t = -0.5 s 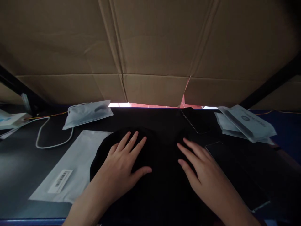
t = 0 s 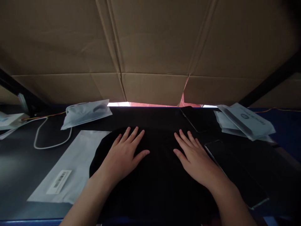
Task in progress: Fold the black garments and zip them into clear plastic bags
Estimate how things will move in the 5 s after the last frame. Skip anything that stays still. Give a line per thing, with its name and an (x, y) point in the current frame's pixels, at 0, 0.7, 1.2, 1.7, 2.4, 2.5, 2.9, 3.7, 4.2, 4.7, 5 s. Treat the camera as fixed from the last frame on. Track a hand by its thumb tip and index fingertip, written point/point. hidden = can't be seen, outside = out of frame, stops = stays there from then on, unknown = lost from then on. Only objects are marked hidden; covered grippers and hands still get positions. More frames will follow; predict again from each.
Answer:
black garment: (155, 175) (159, 171) (154, 177) (150, 177) (151, 174) (151, 174) (146, 174) (166, 174) (160, 175) (161, 167) (164, 166)
left hand: (148, 150)/(143, 132) (134, 133)/(136, 132) (123, 195)/(135, 182) (127, 177)/(136, 174) (142, 171)/(145, 145) (118, 160)/(113, 136) (103, 155)/(96, 163) (157, 172)/(159, 149) (131, 165)/(125, 169) (156, 161)/(151, 162) (166, 168)/(167, 156)
right hand: (174, 149)/(174, 135) (185, 132)/(180, 129) unknown

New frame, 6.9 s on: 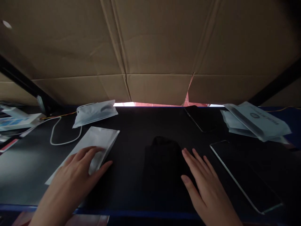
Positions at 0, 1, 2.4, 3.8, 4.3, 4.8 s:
black garment: (164, 171) (164, 171) (155, 174) (148, 180) (139, 188) (132, 187)
clear zip bag with barcode label: (87, 158) (134, 173) (132, 150) (125, 181) (125, 184) (127, 185)
left hand: (108, 158)/(103, 149) (123, 162)/(122, 163) (137, 164)/(144, 166) (138, 172)/(148, 151) (133, 170)/(137, 145) (138, 176)/(140, 147)
right hand: (182, 175)/(182, 151) (132, 204)/(130, 204) (163, 188)/(155, 168) (139, 201)/(132, 175) (139, 216)/(122, 188) (125, 204)/(118, 176)

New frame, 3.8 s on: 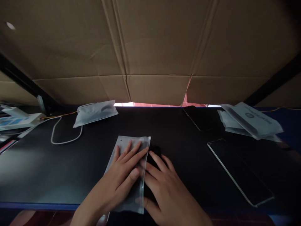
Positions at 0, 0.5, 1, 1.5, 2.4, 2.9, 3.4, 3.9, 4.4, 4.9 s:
black garment: (148, 176) (140, 183) (133, 183) (134, 183) (133, 184) (134, 180) (132, 186) (136, 190) (142, 192) (138, 177)
clear zip bag with barcode label: (127, 176) (126, 179) (129, 180) (131, 181) (133, 181) (133, 180) (132, 182) (136, 186) (141, 188) (137, 174)
left hand: (139, 169)/(148, 149) (134, 167)/(138, 143) (139, 172)/(141, 145) (144, 190)/(147, 150) (145, 197)/(149, 154) (143, 173)/(146, 149) (149, 148)/(151, 148) (158, 147)/(158, 153) (155, 142)/(154, 152) (146, 134)/(147, 134)
right hand: (140, 196)/(134, 171) (140, 209)/(124, 182) (127, 199)/(120, 172) (130, 202)/(127, 197) (131, 194)/(126, 189) (139, 195)/(131, 197) (166, 158)/(157, 155) (162, 148)/(159, 156) (159, 165)/(159, 175) (155, 212)/(154, 216)

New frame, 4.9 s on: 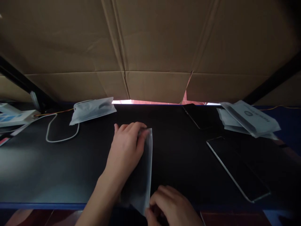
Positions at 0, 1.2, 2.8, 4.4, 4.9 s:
black garment: (137, 176) (85, 158) (141, 152) (143, 167) (147, 168)
clear zip bag with barcode label: (136, 173) (84, 160) (137, 155) (140, 168) (146, 171)
left hand: (145, 132)/(146, 132) (140, 167)/(145, 147) (149, 158)/(145, 138) (151, 207)/(168, 201) (154, 203)/(171, 196)
right hand: (154, 210)/(153, 214) (181, 167)/(173, 166) (170, 168)/(165, 152) (172, 165)/(168, 169) (178, 155)/(176, 155)

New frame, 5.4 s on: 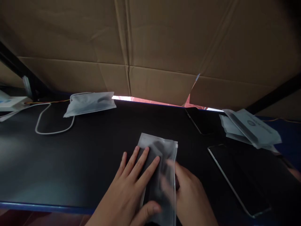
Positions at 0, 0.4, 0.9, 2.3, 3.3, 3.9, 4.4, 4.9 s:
black garment: (158, 176) (196, 175) (173, 171) (157, 167) (150, 175) (161, 176) (153, 168) (157, 165)
clear zip bag with barcode label: (151, 179) (107, 162) (69, 155) stops
left hand: (161, 207)/(160, 161) (106, 169)/(113, 147) (133, 173)/(139, 152) (117, 171)/(116, 158) unknown
right hand: (164, 173)/(161, 163) (205, 168)/(203, 160) (195, 163)/(195, 155) (193, 170)/(185, 165) (207, 176)/(194, 164) (206, 145)/(202, 143) (190, 170)/(187, 167) (197, 171)/(186, 158)

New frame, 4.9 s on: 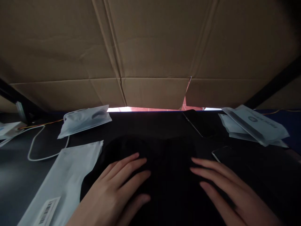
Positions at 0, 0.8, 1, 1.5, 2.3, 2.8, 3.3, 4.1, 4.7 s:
black garment: (158, 182) (160, 174) (162, 174) (161, 182) (151, 181) (148, 176) (166, 182) (171, 179) (175, 174)
left hand: (143, 191)/(151, 173) (138, 139)/(143, 127) (135, 139)/(136, 141) (126, 196)/(136, 182) (159, 175)/(167, 155) unknown
right hand: (203, 184)/(189, 170) (186, 139)/(179, 128) (193, 139)/(189, 140) (210, 200)/(199, 180) (187, 173)/(180, 154) (184, 185)/(181, 158) (185, 184)/(181, 161) (193, 186)/(186, 162) (216, 178)/(205, 161)

